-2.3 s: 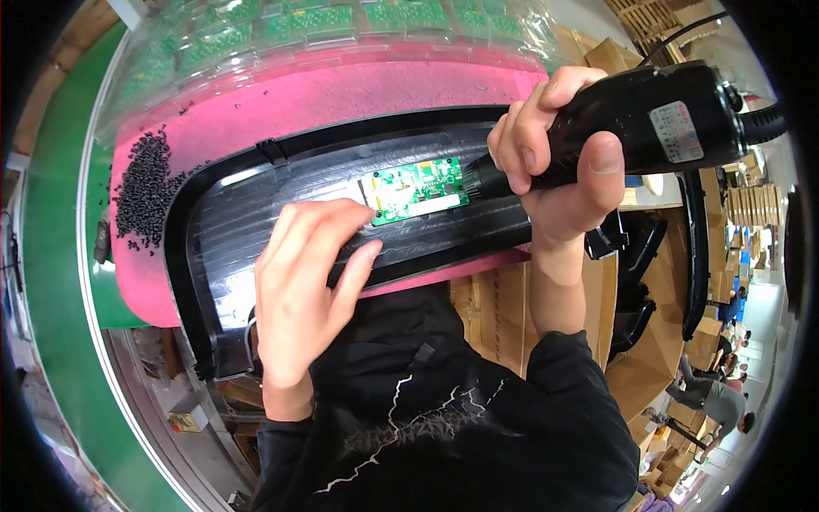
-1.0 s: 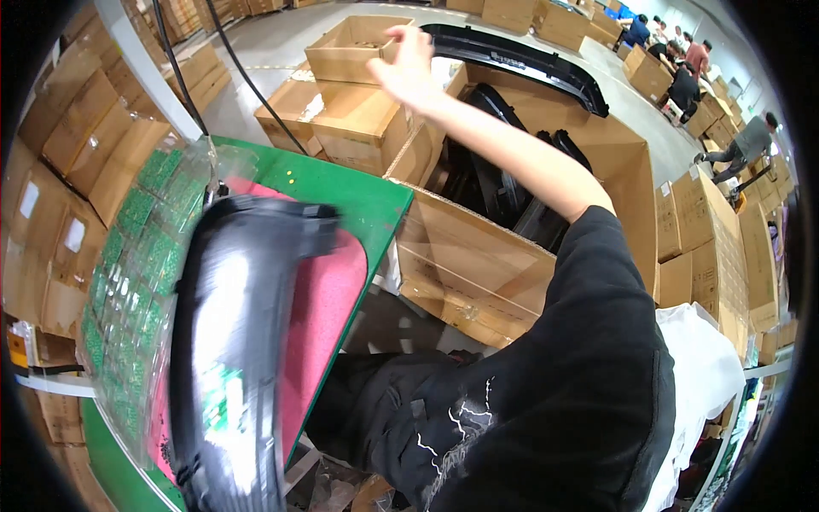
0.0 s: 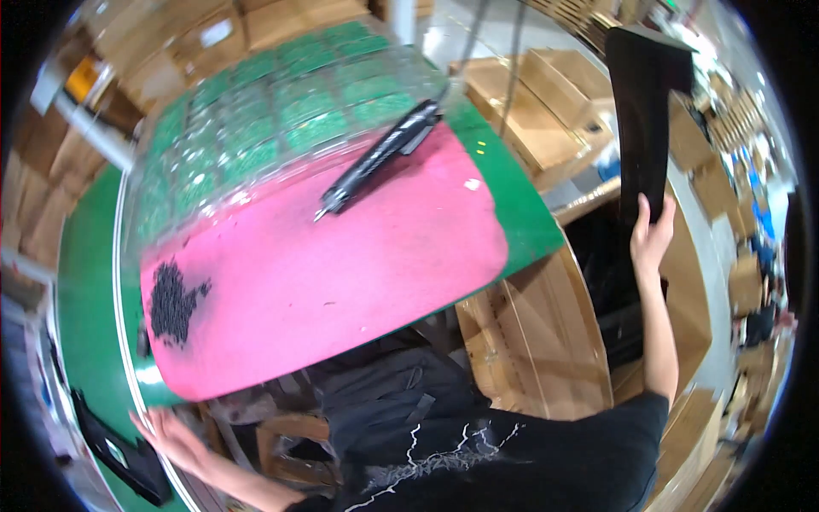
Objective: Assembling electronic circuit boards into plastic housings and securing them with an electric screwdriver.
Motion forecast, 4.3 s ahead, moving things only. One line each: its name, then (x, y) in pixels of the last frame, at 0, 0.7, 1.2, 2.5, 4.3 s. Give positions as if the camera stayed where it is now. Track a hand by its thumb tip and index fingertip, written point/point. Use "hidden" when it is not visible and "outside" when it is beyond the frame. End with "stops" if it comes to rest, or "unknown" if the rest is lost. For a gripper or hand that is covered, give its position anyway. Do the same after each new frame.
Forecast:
black plastic housing: (642, 122) (312, 305) (287, 316) (332, 286) (332, 286)
green circuit board: hidden hidden hidden (378, 353) (349, 280)
left hand: (151, 412)/(133, 404) (226, 359)/(202, 323) (241, 363)/(200, 307) (350, 376)/(347, 323) (323, 320)/(306, 270)
right hand: (646, 200)/(656, 191) (334, 122)/(325, 112) (360, 60)/(325, 44) (408, 358)/(382, 310) unknown

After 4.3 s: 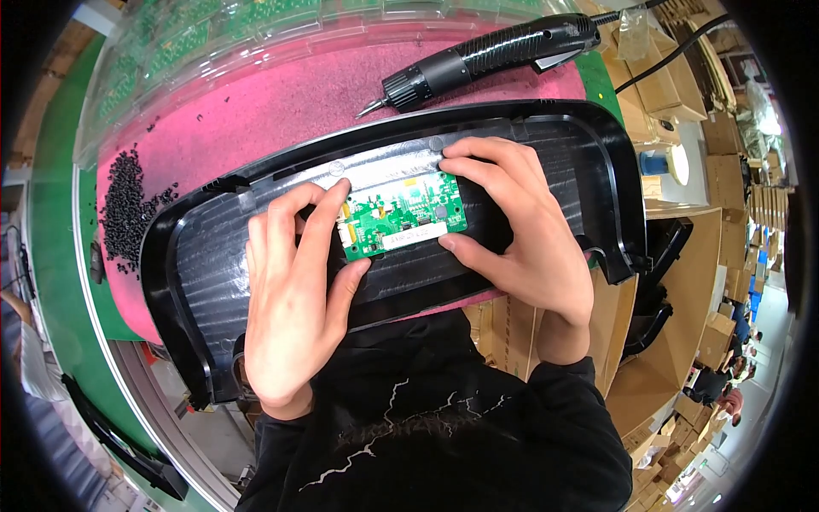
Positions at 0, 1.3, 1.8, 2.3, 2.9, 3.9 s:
black plastic housing: (390, 224) (390, 224) (390, 224) (390, 224) (390, 224) (364, 229)
green circuit board: (401, 214) (399, 203) hidden hidden (409, 209) (409, 271)
left hand: (349, 267)/(341, 190) (381, 225)/(345, 150) (291, 203)/(264, 150) (393, 213)/(351, 152) (387, 243)/(343, 173) (122, 287)/(105, 258)

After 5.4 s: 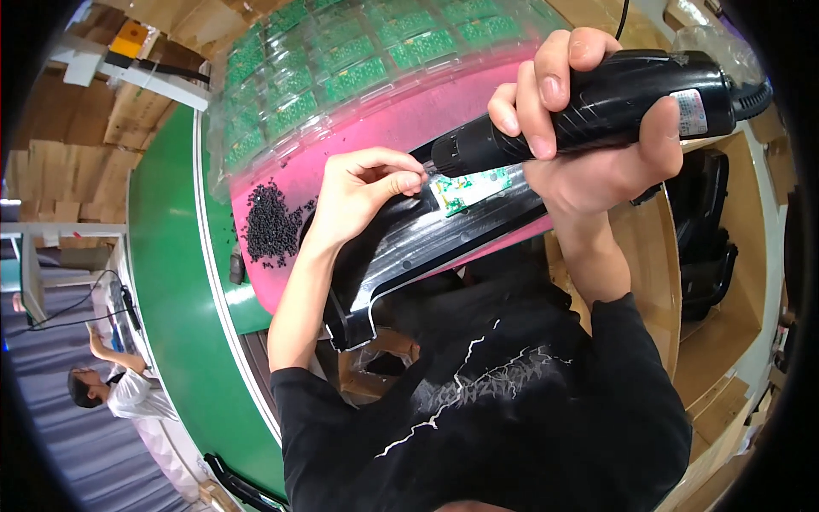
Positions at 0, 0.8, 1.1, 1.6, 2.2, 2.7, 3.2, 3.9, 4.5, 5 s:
black electric screwdriver: (589, 113) (569, 122) (590, 134) (579, 136) (585, 94) (562, 87) (523, 67) (543, 138) (484, 92) (449, 84)
left hand: (415, 178)/(419, 167) (410, 173)/(420, 163) (408, 168)/(416, 169) (431, 196)/(424, 183) (422, 190)/(420, 188) (440, 209)/(435, 197) (437, 206)/(432, 197) (419, 188)/(419, 181) (351, 256)/(350, 243) (371, 220)/(370, 208)
right hand: (698, 135)/(581, 52) (678, 152)/(559, 76) (712, 210)/(609, 100) (706, 204)/(588, 106) (614, 82)/(551, 64) (549, 75)/(517, 70) (468, 95)/(466, 98) (726, 181)/(560, 81) (440, 105)/(419, 101) (382, 129)/(387, 119)

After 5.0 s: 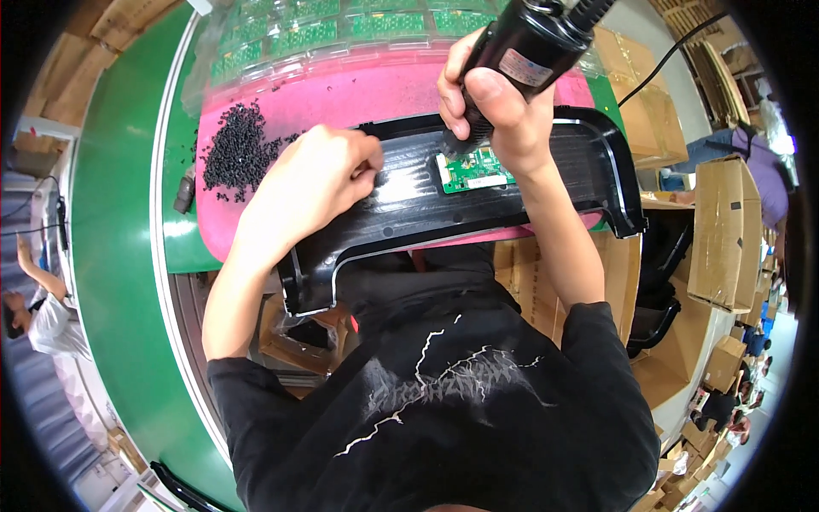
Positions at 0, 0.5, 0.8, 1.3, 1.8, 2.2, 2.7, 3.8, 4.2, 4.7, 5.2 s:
black electric screwdriver: (514, 67) (577, 129) (575, 133) (569, 120) (577, 126) (561, 140) (527, 147) (526, 160) (538, 144) (533, 127) (537, 148)
left hand: (362, 175)/(365, 162) (424, 165)/(416, 155) (420, 161)/(412, 152) (415, 160)/(413, 141) (406, 143)/(406, 130) (410, 147)/(414, 135) (419, 162)/(416, 150) (417, 168)/(411, 158) (415, 165)/(410, 157) (415, 166)/(408, 158) (417, 179)/(412, 167)
right hand: (457, 76)/(446, 71) (693, 147)/(585, 75) (703, 163)/(593, 82) (662, 107)/(560, 64) (632, 109)/(554, 84) (600, 142)/(519, 110) (521, 189)/(475, 124) (490, 243)/(461, 162) (580, 162)/(515, 124) (519, 147)/(493, 109) (522, 173)/(490, 125)

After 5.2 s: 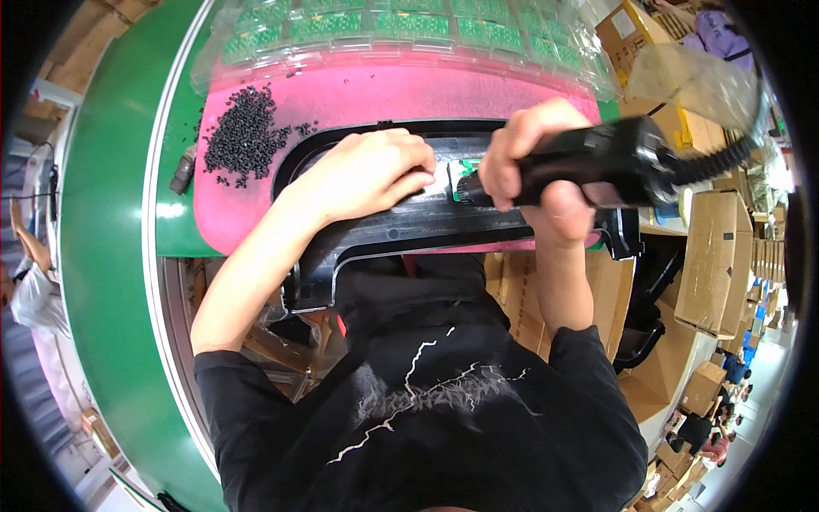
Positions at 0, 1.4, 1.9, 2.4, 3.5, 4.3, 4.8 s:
black electric screwdriver: (569, 166) (617, 202) (613, 175) (621, 182) (612, 161) (598, 147) (558, 81)
black plastic housing: (442, 195) (442, 195) (442, 195) (442, 195) (449, 190) (461, 207) (380, 121)
green circuit board: (465, 177) (465, 177) (465, 177) (465, 177) (465, 177) (508, 201) (342, 131)
right hand: (556, 190)/(522, 138) (627, 200)/(604, 165) (632, 171)/(601, 140) (634, 175)/(610, 143) (626, 165)/(592, 134) (631, 109)/(618, 109) (677, 186)/(680, 177)

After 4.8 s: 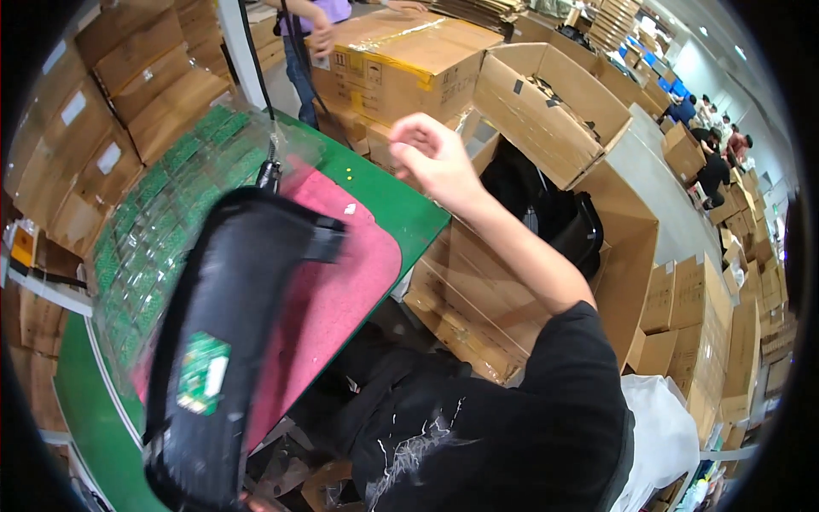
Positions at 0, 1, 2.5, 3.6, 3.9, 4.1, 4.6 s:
black plastic housing: (224, 339) outside stops
black plastic housing: hidden hidden (312, 341) (276, 342) stops
green circuit board: (203, 372) outside stops
green circuit board: hidden hidden hidden (212, 318) (256, 298) (274, 308) (284, 317)
left hand: outside/(226, 511) outside (219, 419)/(209, 420) (215, 342)/(212, 310) (241, 327)/(232, 299) (265, 339)/(249, 310) (284, 351)/(261, 321)
right hand: (392, 151)/(388, 141) (571, 218)/(570, 228) (243, 121)/(232, 114) (223, 298)/(179, 263) (296, 293)/(255, 253) (309, 303)/(276, 270) (318, 305)/(285, 284)

